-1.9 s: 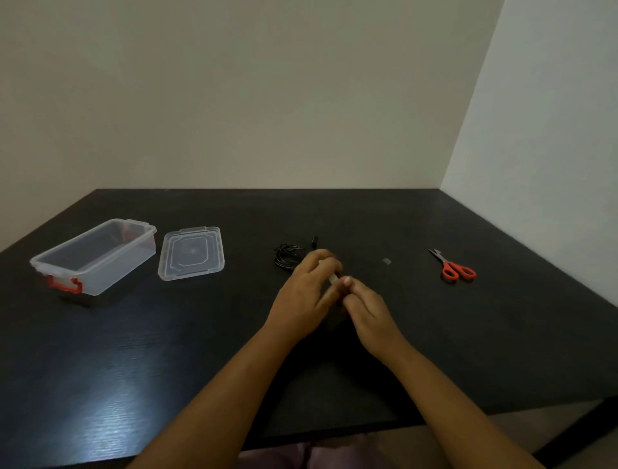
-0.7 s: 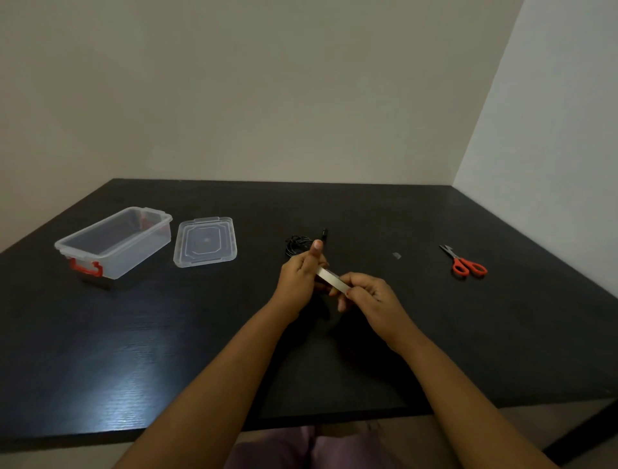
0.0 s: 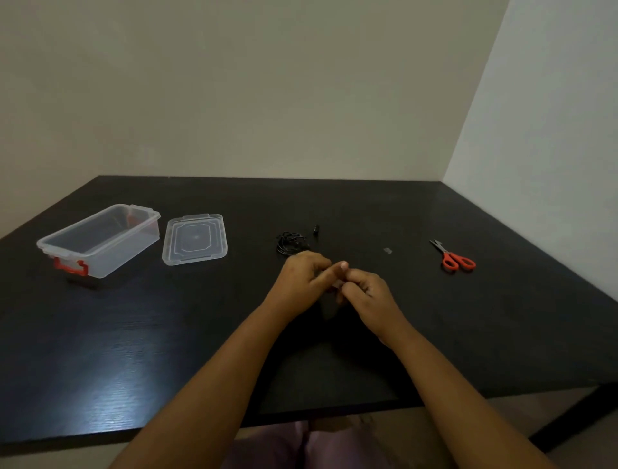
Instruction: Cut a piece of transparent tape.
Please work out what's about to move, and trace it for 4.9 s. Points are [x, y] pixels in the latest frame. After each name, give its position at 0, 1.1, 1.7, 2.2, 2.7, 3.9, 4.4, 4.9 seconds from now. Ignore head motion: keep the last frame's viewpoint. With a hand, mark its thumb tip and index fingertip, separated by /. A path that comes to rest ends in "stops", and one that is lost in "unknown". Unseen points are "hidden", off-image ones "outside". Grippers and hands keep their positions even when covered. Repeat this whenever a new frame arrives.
roll of transparent tape: [336, 284] [332, 273] [333, 279] [332, 277] [341, 280] [351, 265] [342, 286] [341, 286]
left hand: [347, 264]/[329, 287] [325, 244]/[327, 237] [318, 253]/[323, 241] [315, 255]/[318, 254] [323, 256]/[328, 238] [356, 267]/[360, 253] [367, 324]/[360, 290] [366, 325]/[362, 289]
right hand: [339, 282]/[330, 294] [349, 270]/[335, 274] [353, 274]/[332, 273] [353, 279]/[335, 273] [361, 271]/[354, 286] [352, 266]/[358, 258] [344, 298]/[342, 294] [351, 298]/[342, 293]

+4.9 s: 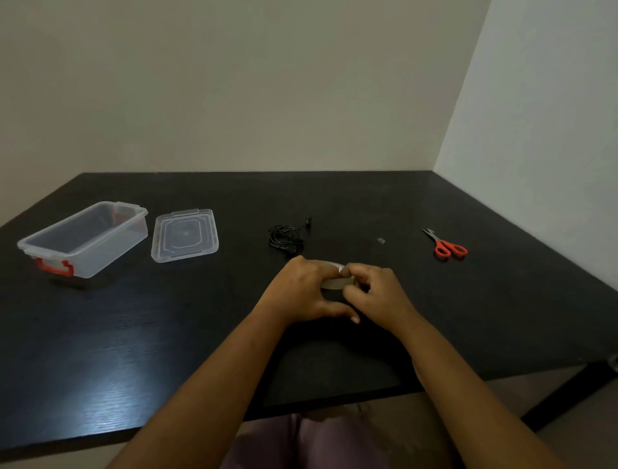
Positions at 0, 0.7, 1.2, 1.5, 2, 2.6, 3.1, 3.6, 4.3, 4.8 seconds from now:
roll of transparent tape: [334, 278] [333, 279] [332, 267] [331, 251] [328, 254] [343, 260] [366, 270] [362, 282] [364, 275] [363, 268]
red-handled scissors: [443, 246] [443, 246] [443, 246] [443, 246] [443, 246] [443, 246] [443, 246] [443, 245] [428, 267] [426, 271]
left hand: [360, 315]/[356, 279] [354, 306]/[351, 279] [350, 300]/[343, 256] [345, 289]/[339, 257] [345, 287]/[346, 262] [359, 270]/[353, 238] [385, 267]/[397, 236] [390, 285]/[407, 243] [397, 265]/[401, 223] [389, 261]/[403, 215]
right hand: [344, 289]/[335, 284] [336, 288]/[330, 281] [343, 277]/[337, 253] [336, 267]/[341, 248] [346, 259]/[344, 257] [381, 239]/[374, 243] [418, 232]/[411, 235] [446, 244]/[442, 242] [445, 272]/[439, 267] [439, 279]/[441, 269]

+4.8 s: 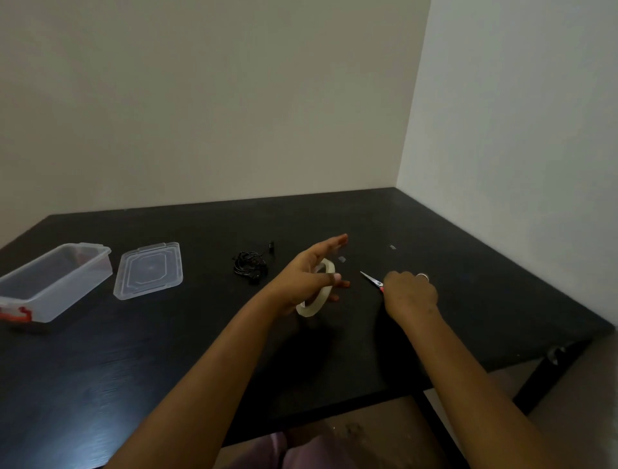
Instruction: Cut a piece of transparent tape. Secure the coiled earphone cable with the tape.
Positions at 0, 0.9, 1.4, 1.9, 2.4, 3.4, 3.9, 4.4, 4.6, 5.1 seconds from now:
roll of transparent tape: [315, 288] [308, 289] [314, 293] [317, 301] [312, 301] [357, 267] [408, 265] stops
red-handled scissors: [380, 285] [343, 271] [357, 282] [359, 284] [382, 287] stops
small strip of transparent tape: hidden hidden hidden [336, 257] [334, 248] [326, 254] [322, 256] [264, 240] [247, 238] [249, 242]
left hand: [337, 279]/[348, 236] [327, 279]/[332, 232] [324, 281]/[339, 235] [328, 290]/[349, 244] [327, 291]/[345, 237] [360, 293]/[389, 261] [320, 270]/[330, 256] [262, 249]/[270, 244] [249, 245]/[249, 239] [246, 248]/[240, 239]
right hand: [392, 291]/[394, 282] [333, 287]/[328, 275] [356, 296]/[347, 283] [363, 298]/[350, 289] [381, 302]/[393, 288] [368, 259]/[362, 250] [412, 279]/[396, 262] [269, 233]/[254, 234] [250, 237]/[244, 237] [259, 237]/[251, 237]

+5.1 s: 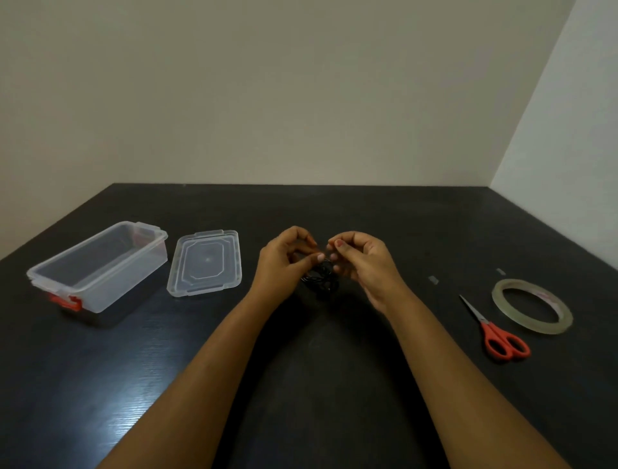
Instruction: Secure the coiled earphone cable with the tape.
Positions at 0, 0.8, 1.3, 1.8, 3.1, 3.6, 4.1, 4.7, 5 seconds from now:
small strip of transparent tape: [325, 249] [320, 254] [319, 254] [319, 256] [326, 245] [341, 232] [320, 245] hidden hidden
coiled black earphone cable: [321, 278] [321, 278] [321, 278] [321, 278] [323, 276] [314, 255] [312, 250] [318, 257] [319, 259]
left hand: [321, 255]/[316, 244] [318, 262]/[326, 256] [316, 255]/[319, 249] [314, 257]/[311, 254] [320, 274]/[319, 264] [308, 236]/[309, 259] [297, 232]/[315, 246] [316, 240]/[327, 258] [316, 242]/[330, 252]
right hand: [337, 243]/[328, 242] [328, 252]/[318, 243] [325, 255]/[321, 250] [324, 257]/[325, 248] [336, 250]/[332, 241] [354, 234]/[351, 226] [329, 242]/[324, 238] [324, 253]/[316, 251] [319, 260]/[317, 250]

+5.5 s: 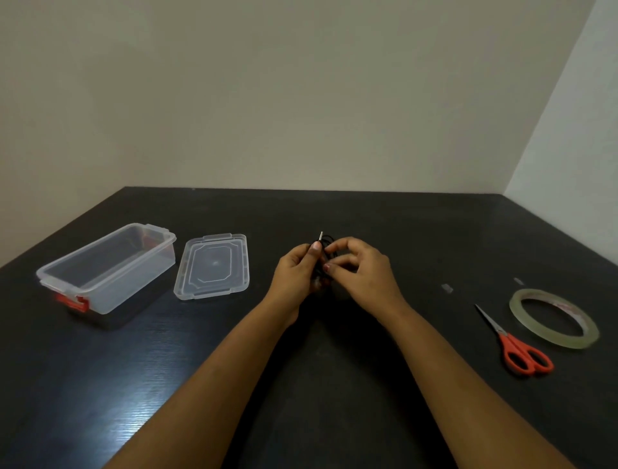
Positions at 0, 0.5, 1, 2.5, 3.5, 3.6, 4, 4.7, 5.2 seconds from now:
coiled black earphone cable: [323, 261] [316, 261] [318, 259] [320, 254] [320, 239] [325, 245] [330, 251] [315, 254] [337, 269]
left hand: [319, 242]/[331, 254] [312, 244]/[325, 253] [319, 240]/[329, 251] [327, 245]/[335, 248] [319, 241]/[334, 233] [313, 242]/[330, 242] [313, 241]/[331, 248] [300, 240]/[315, 249] [324, 249]/[336, 255]
right hand: [325, 263]/[324, 250] [315, 280]/[311, 260] [330, 261]/[320, 252] [331, 255]/[332, 246] [323, 257]/[323, 253] [344, 236]/[344, 237] [344, 232]/[336, 225] [356, 256]/[352, 255] [350, 238]/[329, 255]

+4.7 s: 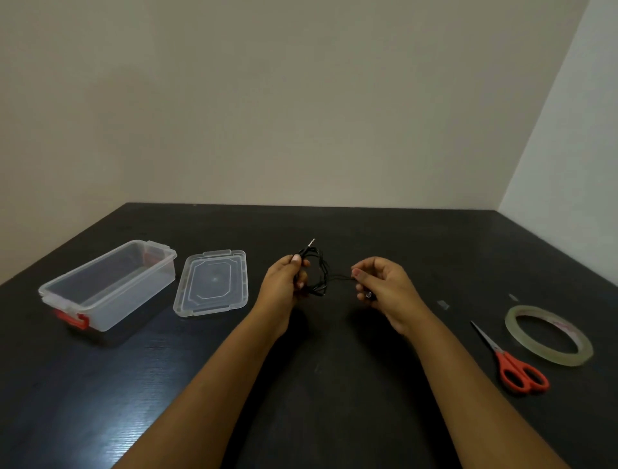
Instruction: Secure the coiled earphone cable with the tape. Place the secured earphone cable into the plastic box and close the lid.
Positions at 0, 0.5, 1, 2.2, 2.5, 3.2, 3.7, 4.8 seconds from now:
coiled black earphone cable: [313, 271] [334, 286] [329, 287] [255, 290] [150, 268] [111, 285] [112, 284] hidden
clear plastic lid: [211, 282] [211, 282] [211, 282] [211, 282] [211, 282] [211, 282] [203, 279] [93, 277]
left hand: [299, 257]/[313, 266] [321, 266]/[334, 272] [320, 269]/[329, 275] [220, 283]/[224, 279] [61, 265]/[66, 261] [49, 285]/[60, 281] [61, 281]/[61, 274] [29, 290]/[45, 274]
right hand: [353, 272]/[349, 272] [347, 255]/[327, 272] [332, 294]/[324, 264] [266, 277]/[276, 273] [172, 254]/[166, 249] [135, 263]/[141, 261] [177, 290]/[224, 263] [141, 291]/[102, 271]

